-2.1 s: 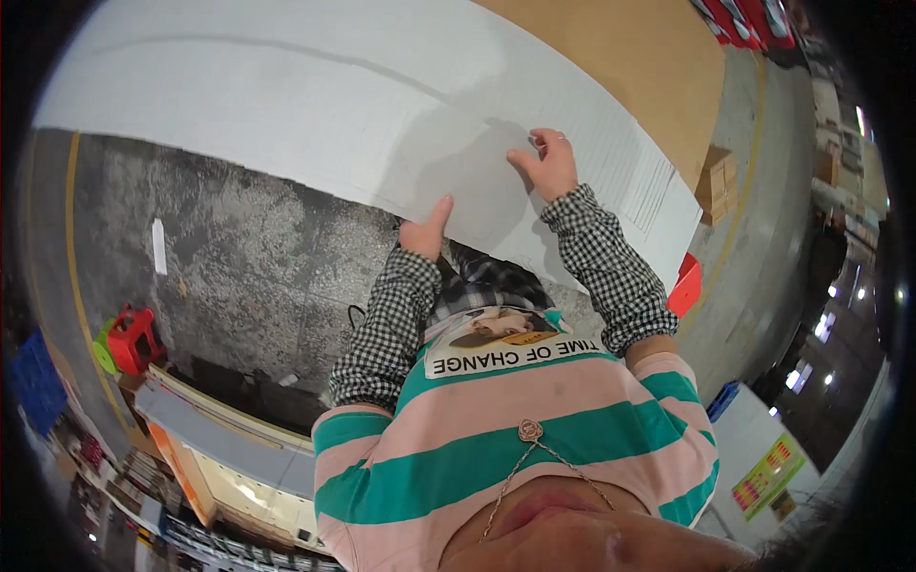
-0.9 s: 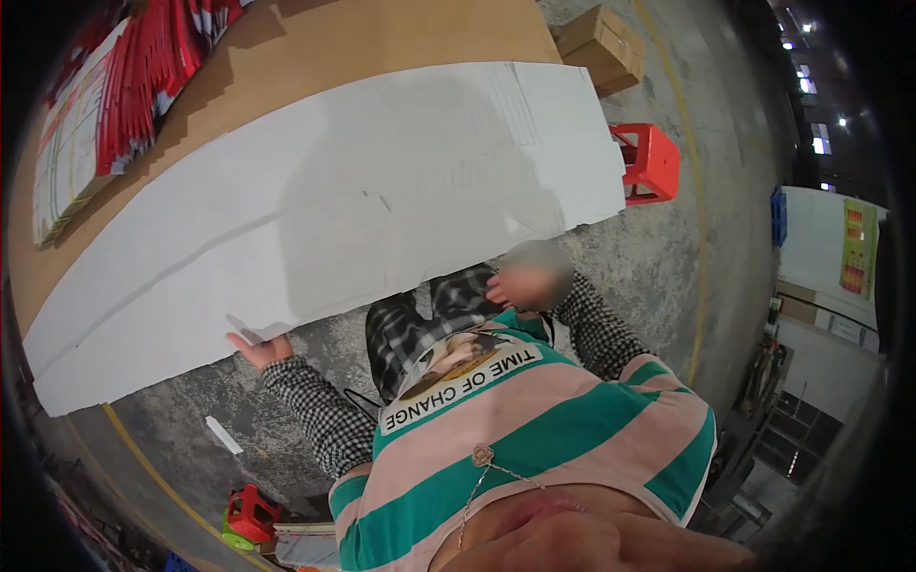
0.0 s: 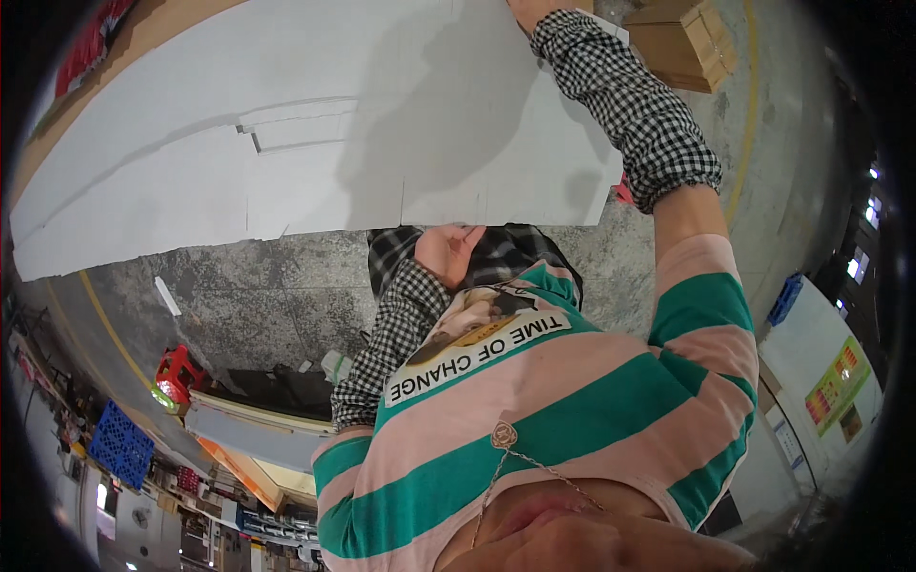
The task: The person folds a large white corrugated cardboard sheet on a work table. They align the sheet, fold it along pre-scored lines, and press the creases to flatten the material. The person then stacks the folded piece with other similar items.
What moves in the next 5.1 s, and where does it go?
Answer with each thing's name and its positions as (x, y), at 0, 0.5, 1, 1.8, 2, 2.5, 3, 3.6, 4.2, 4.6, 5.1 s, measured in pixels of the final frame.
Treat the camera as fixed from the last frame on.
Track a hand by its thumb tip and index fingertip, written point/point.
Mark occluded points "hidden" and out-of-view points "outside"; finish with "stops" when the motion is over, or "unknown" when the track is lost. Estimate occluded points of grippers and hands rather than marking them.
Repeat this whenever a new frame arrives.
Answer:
large white corrugated cardboard sheet: (322, 129) (316, 136) (329, 123) (275, 122) (281, 117) (278, 119) (269, 115) (266, 123) (239, 119) (245, 115) (253, 113)
left hand: (462, 227)/(470, 207) (461, 234)/(467, 211) (406, 226)/(398, 225) (394, 208)/(381, 225) (400, 206)/(394, 204) (387, 214)/(380, 202) (363, 194)/(364, 176) (362, 199)/(359, 184) (357, 209)/(348, 190) (298, 211)/(297, 211) (320, 201)/(315, 192)
right hand: outside outside outside (354, 90)/(372, 72) (353, 95)/(367, 71) (335, 62)/(345, 51) (359, 112)/(390, 68) (350, 79)/(383, 55) (325, 40)/(353, 15) outside (289, 36)/(306, 16)

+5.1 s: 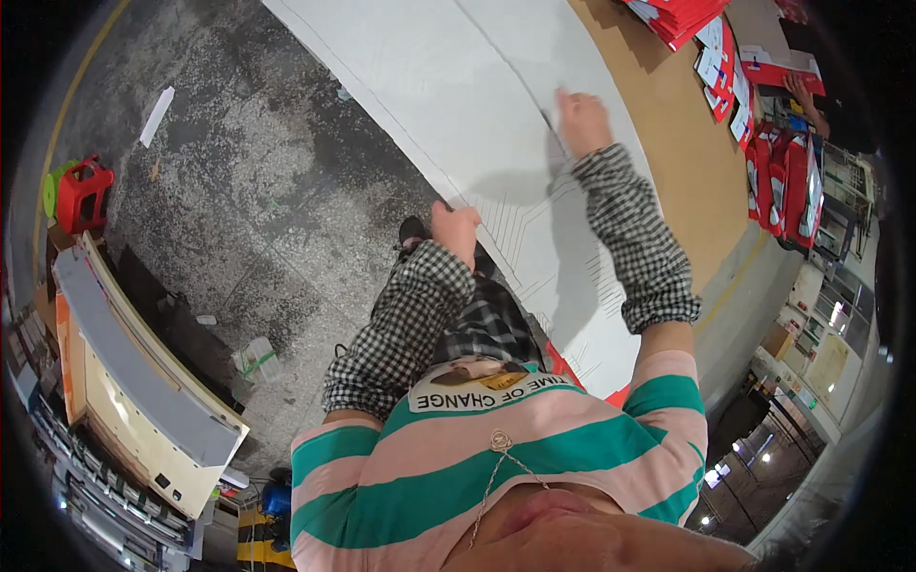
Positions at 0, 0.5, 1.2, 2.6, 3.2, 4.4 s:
large white corrugated cardboard sheet: (479, 114) (466, 62) (424, 35) (426, 34) (409, 26) outside
left hand: (470, 217)/(455, 205) (447, 194)/(442, 188) (397, 162)/(401, 152) (397, 132)/(399, 128) (345, 74)/(341, 84) (301, 13)/(304, 20)
right hand: (554, 107)/(563, 105) (594, 57)/(602, 64) (556, 16)/(569, 22) (436, 31)/(466, 29) outside outside

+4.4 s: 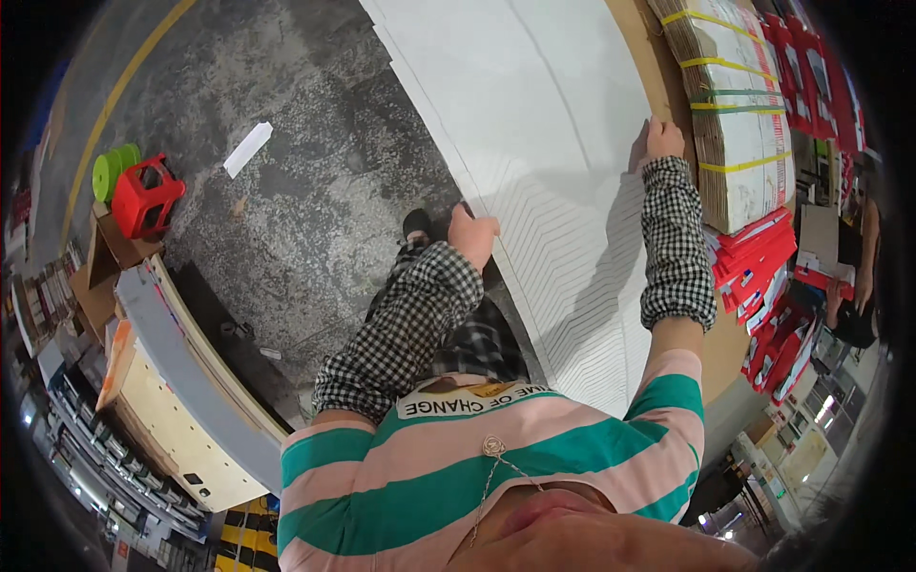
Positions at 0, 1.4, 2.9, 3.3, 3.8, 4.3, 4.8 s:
large white corrugated cardboard sheet: (544, 164) (525, 98) (457, 20) (468, 12) outside outside outside
left hand: (492, 226)/(481, 210) (460, 150)/(439, 146) (386, 31)/(374, 42) outside outside outside outside
right hand: (649, 118)/(660, 125) (519, 47)/(542, 59) outside outside outside outside outside

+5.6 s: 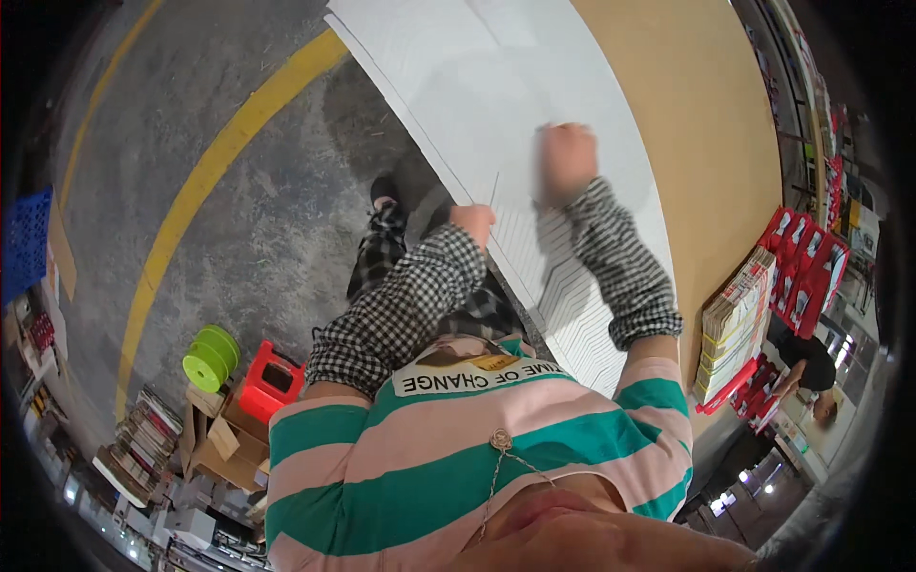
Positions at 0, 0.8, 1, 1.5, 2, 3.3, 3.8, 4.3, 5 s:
large white corrugated cardboard sheet: (558, 222) (529, 179) (530, 171) (623, 264) (627, 286) (628, 322) (608, 242) (605, 250) (580, 196)
left hand: (489, 217)/(488, 220) (456, 175)/(447, 188) (433, 174)/(435, 180) (417, 180)/(413, 181) (439, 180)/(436, 177) (609, 288)/(595, 277) (573, 124)/(561, 126) (536, 55)/(531, 63) outside
right hand: (548, 129)/(558, 133) (508, 60)/(527, 74) (520, 62)/(525, 74) (585, 390)/(572, 377) (570, 350)/(576, 309) (545, 396)/(546, 360) (526, 311)/(525, 272) (549, 354)/(559, 320) (511, 300)/(523, 268)

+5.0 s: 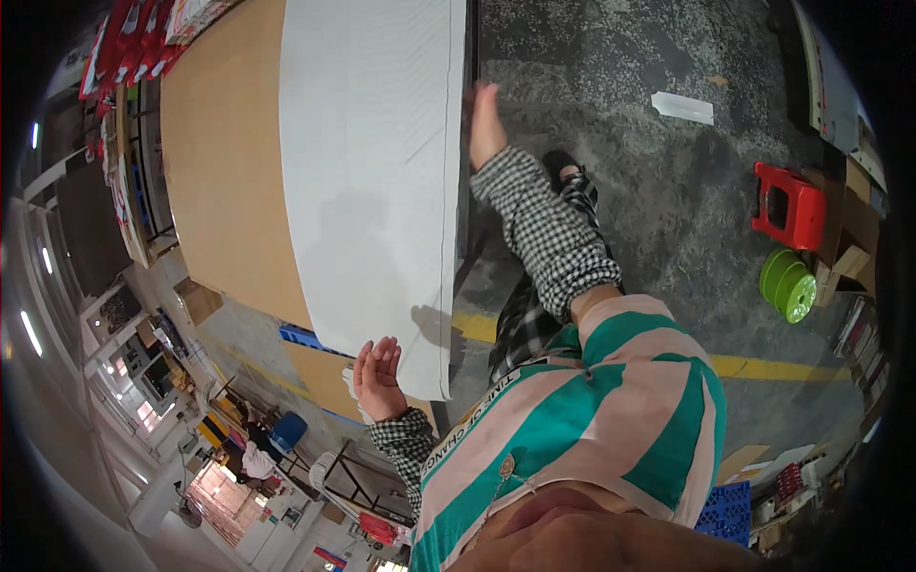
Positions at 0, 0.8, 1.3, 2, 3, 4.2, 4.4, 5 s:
large white corrugated cardboard sheet: (372, 143) (368, 180) (367, 133) (371, 51) outside stops
left hand: (367, 358)/(370, 344) (363, 386)/(365, 373) (370, 381)/(372, 367) (382, 346)/(383, 334) (461, 140)/(470, 151) outside outside outside
right hand: (495, 89)/(471, 87) (496, 179)/(471, 161) (483, 187)/(443, 174) (482, 199)/(473, 194) outside unknown

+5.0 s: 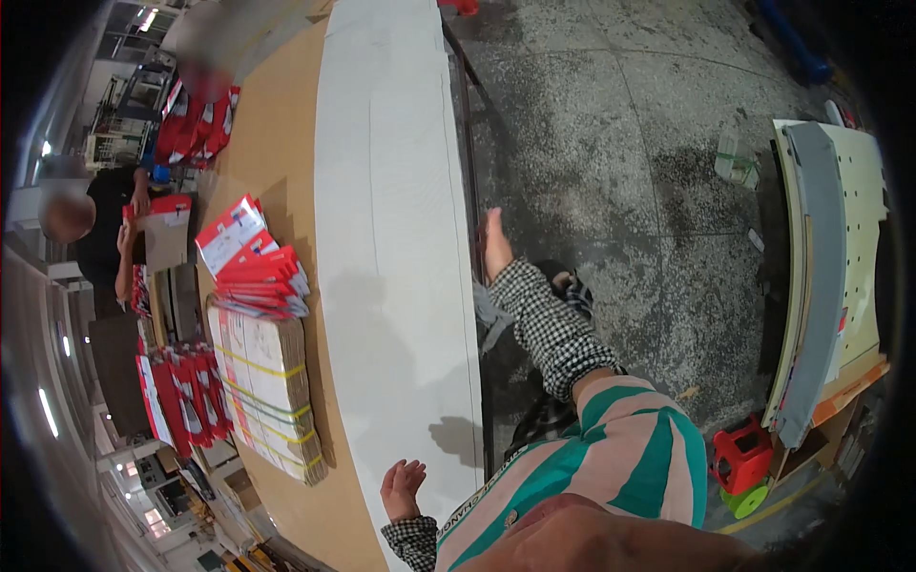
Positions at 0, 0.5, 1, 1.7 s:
large white corrugated cardboard sheet: (396, 265) (394, 203) (403, 212) (389, 251)
left hand: (397, 468)/(403, 463) (394, 388)/(399, 386) (405, 378)/(412, 377) (444, 421)/(450, 415)
right hand: (498, 210)/(480, 213) (460, 41)/(456, 62) (456, 51)/(444, 72) (462, 69)/(458, 82)

